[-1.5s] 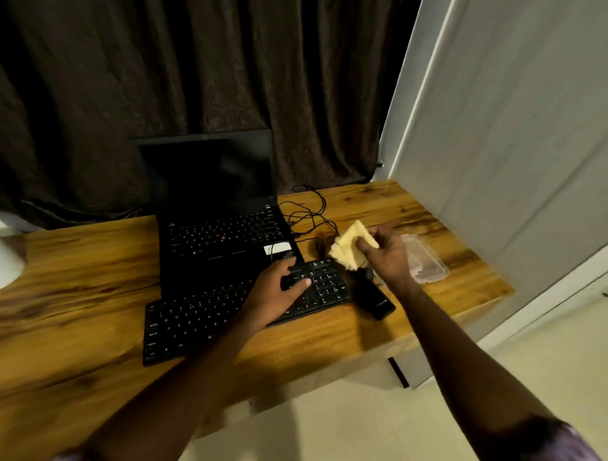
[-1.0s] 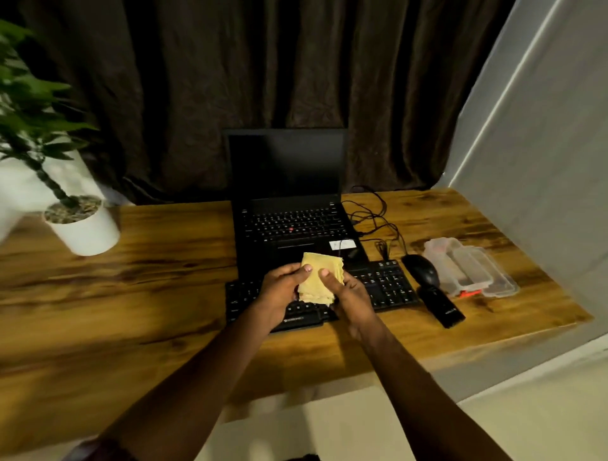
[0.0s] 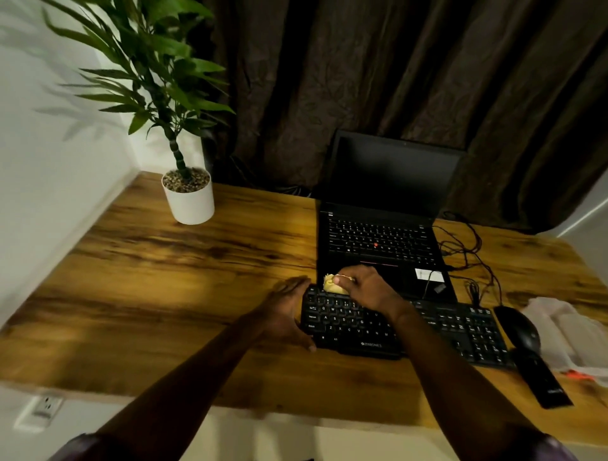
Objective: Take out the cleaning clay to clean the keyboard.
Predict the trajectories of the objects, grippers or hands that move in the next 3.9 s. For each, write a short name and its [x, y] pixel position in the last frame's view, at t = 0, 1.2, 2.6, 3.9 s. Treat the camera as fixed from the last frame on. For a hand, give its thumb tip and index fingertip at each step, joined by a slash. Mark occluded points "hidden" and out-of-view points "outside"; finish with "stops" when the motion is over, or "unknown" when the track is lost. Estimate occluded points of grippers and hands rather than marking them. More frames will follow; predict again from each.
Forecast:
yellow cleaning clay: [335, 284] [322, 286] [334, 286] [364, 291]
right hand: [332, 277]/[334, 282] [318, 291]/[315, 280] [335, 289]/[329, 281] [367, 296]/[359, 289]

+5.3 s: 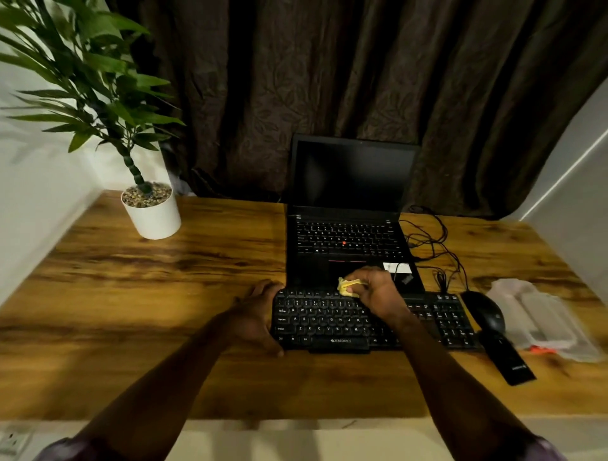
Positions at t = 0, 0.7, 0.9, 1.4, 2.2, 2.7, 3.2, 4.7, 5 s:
yellow cleaning clay: [351, 287] [356, 289] [380, 290] [371, 292] [382, 291] [374, 294] [360, 297] [291, 297] [300, 297]
right hand: [352, 292]/[346, 283] [358, 295]/[351, 285] [384, 297]/[377, 288] [373, 297]/[365, 289] [385, 295]/[380, 287] [377, 300]/[372, 286] [366, 303]/[356, 293] [295, 299]/[286, 291] [303, 297]/[295, 288]

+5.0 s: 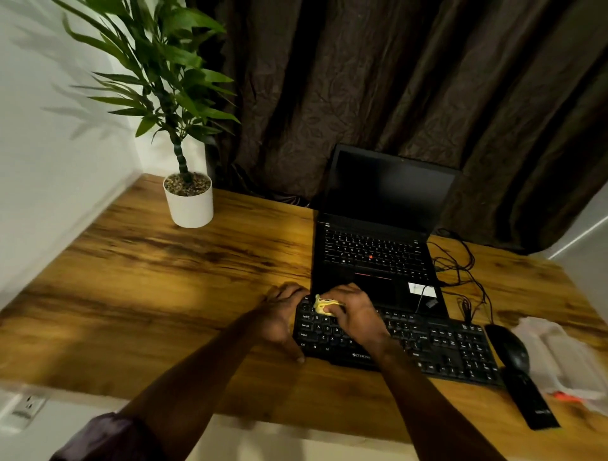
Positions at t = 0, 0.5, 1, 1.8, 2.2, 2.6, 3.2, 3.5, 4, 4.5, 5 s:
yellow cleaning clay: [326, 306] [332, 310] [334, 313] [342, 312] [363, 316] [378, 321] [396, 325] [376, 322] [391, 327] [400, 329] [410, 328]
right hand: [328, 306]/[321, 296] [333, 311]/[327, 300] [336, 315]/[330, 304] [343, 313]/[336, 303] [365, 317]/[358, 306] [381, 323]/[374, 310] [401, 329]/[392, 316] [381, 326]/[371, 313] [399, 333]/[387, 317] [407, 334]/[396, 319] [416, 332]/[406, 317]

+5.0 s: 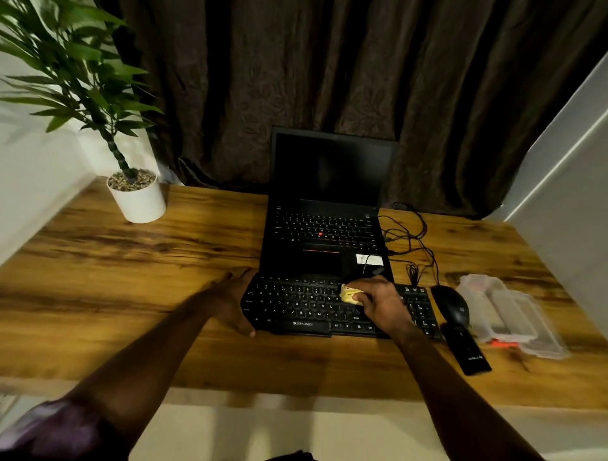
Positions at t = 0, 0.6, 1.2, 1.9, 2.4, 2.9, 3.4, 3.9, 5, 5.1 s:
yellow cleaning clay: [351, 295] [349, 295] [348, 300] [329, 302] [318, 300] [304, 300] [297, 299] [287, 298] [272, 304] [268, 305]
right hand: [357, 298]/[347, 285] [354, 297]/[345, 285] [352, 304]/[342, 292] [334, 307]/[325, 294] [324, 304]/[314, 291] [310, 304]/[301, 292] [303, 304]/[295, 291] [292, 301]/[285, 288] [275, 305]/[269, 293] [273, 304]/[267, 292]

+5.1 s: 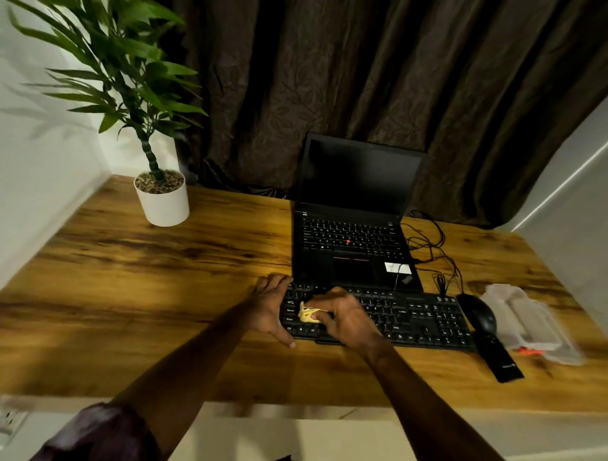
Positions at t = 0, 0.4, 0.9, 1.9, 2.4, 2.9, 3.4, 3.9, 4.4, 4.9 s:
yellow cleaning clay: [310, 314] [320, 317] [326, 318] [327, 320] [354, 319] [402, 324] [409, 328] [367, 330] [322, 330] [306, 327]
left hand: [295, 345]/[291, 274] [294, 345]/[290, 274] [294, 345]/[290, 273] [304, 345]/[301, 275] [305, 347]/[303, 276] [305, 348]/[302, 275] [306, 348]/[299, 272] [294, 346]/[292, 269] stops
right hand: [315, 314]/[307, 301] [326, 319]/[318, 305] [332, 320]/[323, 307] [335, 319]/[326, 305] [361, 321]/[352, 308] [409, 328]/[397, 315] [417, 333]/[405, 319] [373, 332]/[363, 319] [329, 327]/[319, 314] [313, 327]/[303, 316]

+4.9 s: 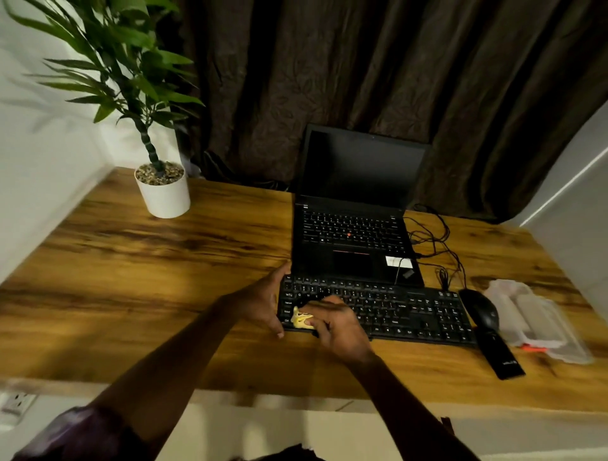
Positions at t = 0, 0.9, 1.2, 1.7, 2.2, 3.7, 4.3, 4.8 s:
yellow cleaning clay: [303, 319] [290, 294] [339, 294] [381, 294] [423, 294] [453, 299] [437, 299] [435, 299]
left hand: [283, 336]/[290, 261] [287, 339]/[289, 257] [286, 337]/[292, 255] [383, 339]/[370, 261] [415, 346]/[397, 269] stops
right hand: [309, 319]/[300, 308] [298, 297]/[288, 286] [346, 296]/[337, 283] [389, 293]/[378, 282] [430, 291]/[418, 282] [461, 300]/[450, 291] [445, 296]/[435, 288] [442, 300]/[430, 289]

